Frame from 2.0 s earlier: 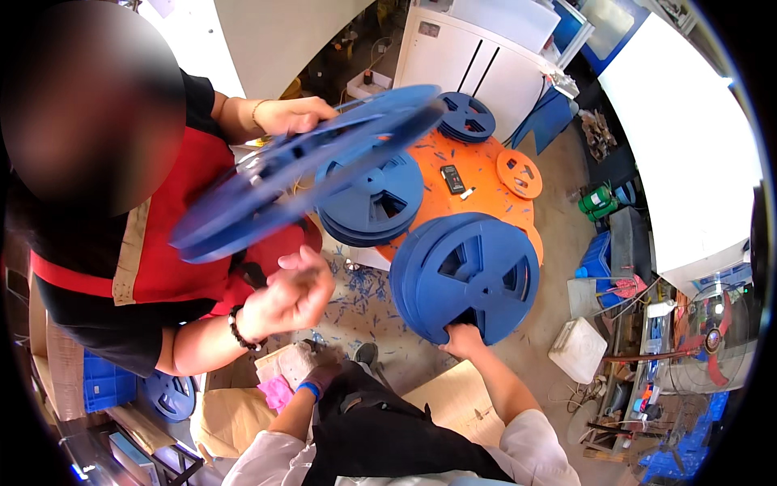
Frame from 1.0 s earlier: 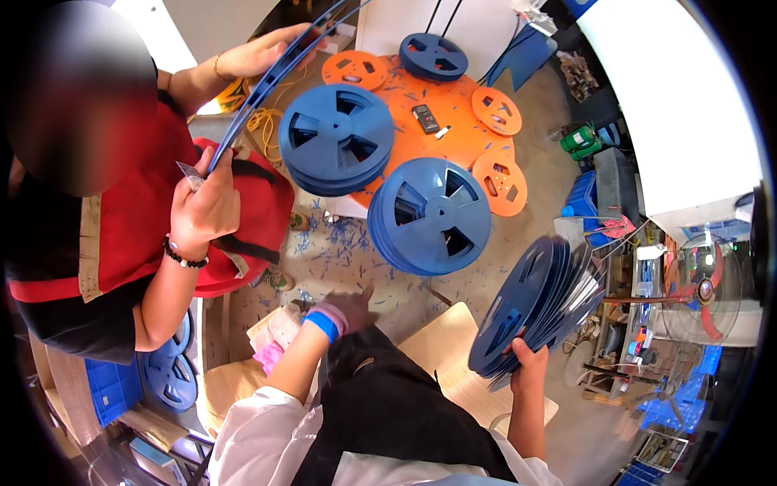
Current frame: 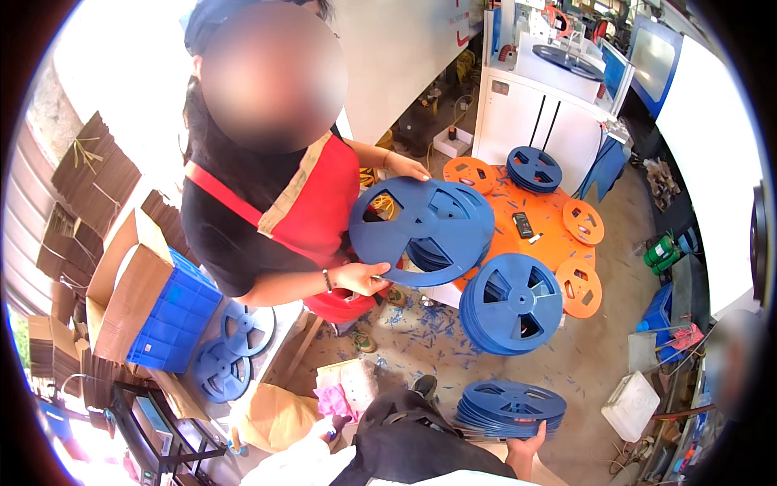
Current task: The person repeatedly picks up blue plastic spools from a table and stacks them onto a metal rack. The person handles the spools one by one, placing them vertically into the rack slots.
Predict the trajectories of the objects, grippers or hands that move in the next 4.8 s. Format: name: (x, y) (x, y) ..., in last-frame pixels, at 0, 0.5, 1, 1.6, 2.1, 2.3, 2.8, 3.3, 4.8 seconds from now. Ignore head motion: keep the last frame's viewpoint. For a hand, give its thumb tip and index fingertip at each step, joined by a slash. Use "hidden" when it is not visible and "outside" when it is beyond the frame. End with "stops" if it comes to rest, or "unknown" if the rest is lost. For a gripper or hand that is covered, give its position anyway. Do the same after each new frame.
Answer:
stack of blue plastic spools: (510, 408) (476, 428) (424, 443) outside outside outside outside outside outside
left hand: (355, 412)/(359, 409) (351, 445)/(352, 445) outside outside outside outside outside outside outside
right hand: (545, 419)/(535, 417) (516, 418)/(506, 421) (429, 433)/(425, 437) outside outside outside outside outside outside

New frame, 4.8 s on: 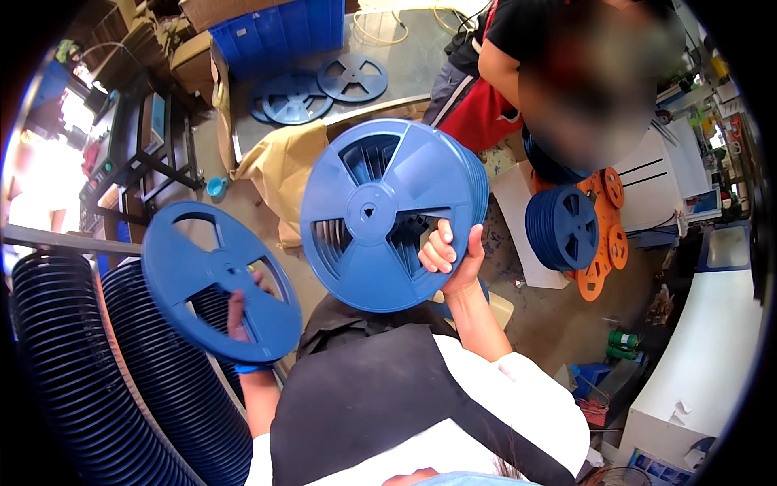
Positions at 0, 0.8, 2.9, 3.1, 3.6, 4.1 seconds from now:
stack of blue plastic spools: (388, 214) (396, 231) (397, 234) (392, 223) (370, 221) (321, 234)
small batch of blue plastic spools: (223, 279) (295, 242) (189, 320) (183, 329) outside hidden
left hand: (235, 292)/(259, 275) (319, 272)/(325, 255) (199, 350)/(210, 300) (195, 362)/(200, 304) outside/(142, 448) unknown
right hand: (485, 224)/(452, 241) (403, 256)/(380, 256) (423, 188)/(410, 197) (416, 180)/(403, 189) (369, 182)/(358, 192) (314, 192)/(310, 204)

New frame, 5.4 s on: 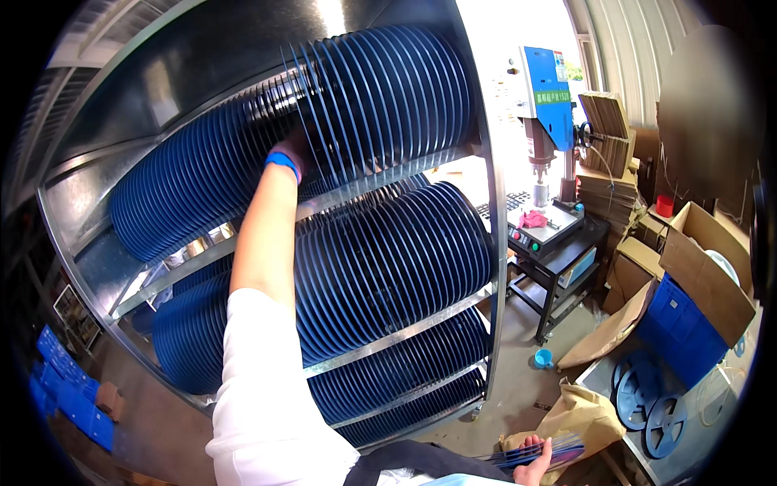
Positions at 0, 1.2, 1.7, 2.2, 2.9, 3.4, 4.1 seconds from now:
stack of blue plastic spools: (534, 454) (586, 480) outside outside outside (605, 481) outside
small batch of blue plastic spools: hidden hidden hidden (535, 456) (445, 444) (573, 455) (534, 464)
left hand: (328, 140)/(334, 128) (487, 431)/(491, 408) outside/(560, 475) (510, 461)/(541, 470) (479, 442)/(524, 436) outside (509, 476)/(542, 481)
right hand: (550, 438)/(539, 441) outside outside outside unknown

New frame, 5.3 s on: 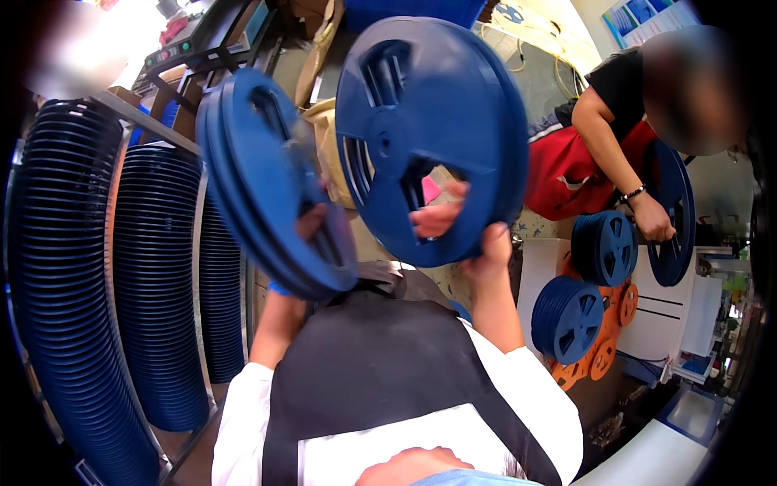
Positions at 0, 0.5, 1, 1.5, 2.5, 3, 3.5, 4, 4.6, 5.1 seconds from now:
stack of blue plastic spools: (427, 141) (366, 142) (474, 194) (446, 148) hidden hidden hidden hidden hidden hidden
small batch of blue plastic spools: (272, 185) (285, 180) (270, 194) (210, 233) (228, 207) (135, 317) hidden hidden hidden hidden
left hand: (324, 209)/(323, 186) (323, 210)/(350, 178) (259, 229)/(315, 196) (205, 281)/(232, 238) (287, 249)/(299, 219) (181, 317)/(185, 275) unknown
right hand: (495, 233)/(443, 184) (397, 272)/(414, 214) (545, 209)/(519, 202) (535, 204)/(516, 192) (258, 353)/(237, 317) (261, 415)/(219, 408) unknown

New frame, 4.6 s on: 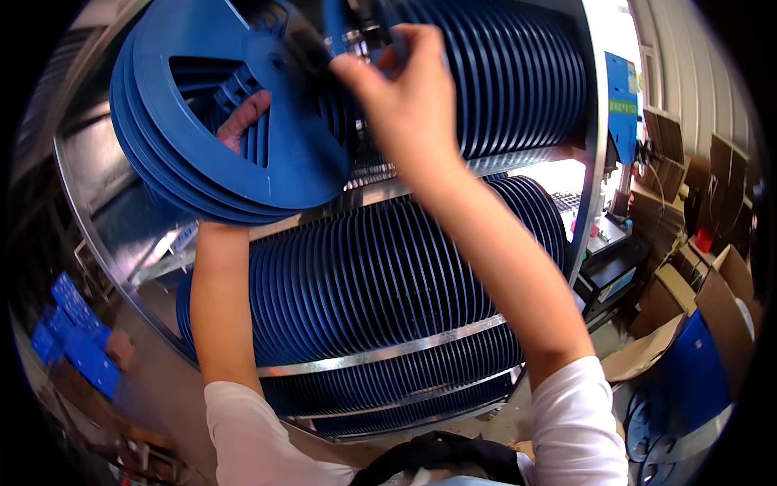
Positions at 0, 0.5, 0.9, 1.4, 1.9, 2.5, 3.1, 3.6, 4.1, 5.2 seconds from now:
small batch of blue plastic spools: (231, 107) (194, 158) (211, 152) (318, 96) (381, 97) hidden hidden hidden hidden hidden
left hand: (255, 103)/(279, 92) (208, 141)/(225, 129) (220, 133)/(249, 123) (336, 100)/(355, 79) (377, 113)/(386, 100) (493, 367)/(516, 357) outside outside (508, 473)/(515, 467) unknown
right hand: (344, 67)/(393, 40) (390, 27)/outside (397, 118)/(393, 52) (487, 273)/(478, 250) (500, 304)/(494, 284) (519, 442)/(526, 436) outside outside outside unknown

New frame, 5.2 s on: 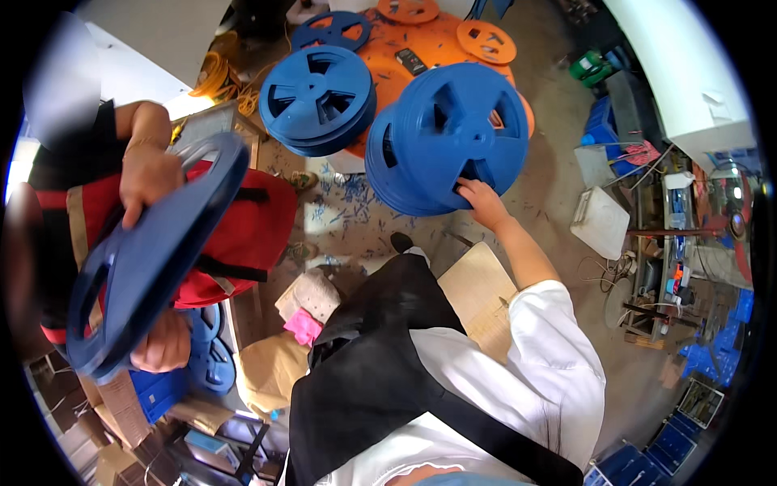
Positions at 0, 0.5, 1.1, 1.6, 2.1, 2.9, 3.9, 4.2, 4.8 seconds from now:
stack of blue plastic spools: (395, 168) (395, 168) (439, 144) (442, 146) (439, 145) (318, 417) outside (306, 452) (293, 451)
left hand: (214, 247)/(238, 234) (333, 350)/(332, 345) (368, 368)/(362, 363) (375, 366)/(371, 361) (381, 366)/(376, 361) (416, 433)/(415, 427) (352, 485)/(359, 484) outside outside
right hand: (467, 207)/(461, 194) (468, 222)/(460, 199) (470, 215)/(467, 203) (469, 215)/(456, 197) (456, 212)/(451, 195) (307, 431)/(309, 421) outside (277, 477)/(292, 476) (256, 479)/(273, 478)

